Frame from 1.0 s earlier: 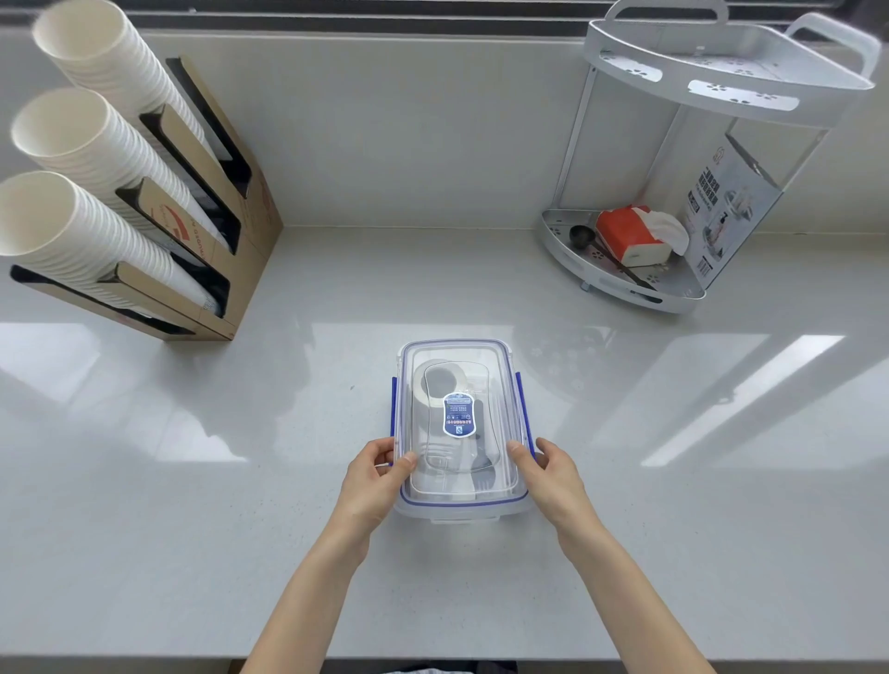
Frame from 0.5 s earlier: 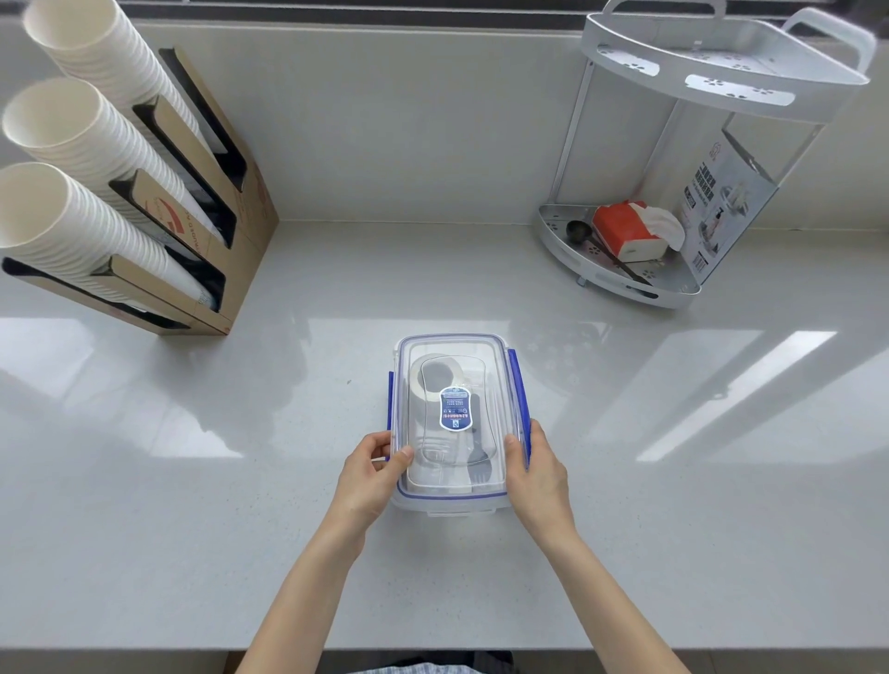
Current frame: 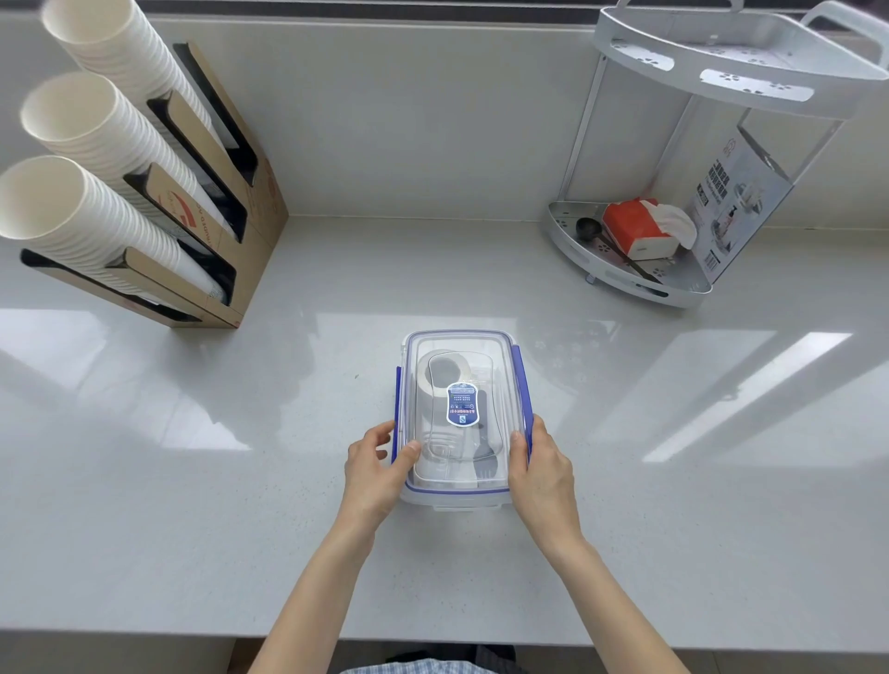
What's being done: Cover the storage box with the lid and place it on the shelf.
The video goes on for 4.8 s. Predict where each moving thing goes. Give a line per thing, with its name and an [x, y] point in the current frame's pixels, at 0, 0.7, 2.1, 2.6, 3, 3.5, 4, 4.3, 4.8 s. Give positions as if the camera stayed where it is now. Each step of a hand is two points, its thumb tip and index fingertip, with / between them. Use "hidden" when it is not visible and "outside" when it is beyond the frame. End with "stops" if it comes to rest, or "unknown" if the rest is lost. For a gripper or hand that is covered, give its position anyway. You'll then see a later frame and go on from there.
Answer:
clear plastic storage box with blue-latched lid: [461, 418] [460, 417] [563, 209] [722, 1] outside outside outside outside outside
left hand: [416, 436]/[396, 418] [414, 438]/[400, 411] [520, 211]/[477, 183] outside outside outside outside outside outside
right hand: [517, 431]/[523, 419] [516, 429]/[523, 418] [645, 194]/[627, 198] outside outside outside outside outside outside

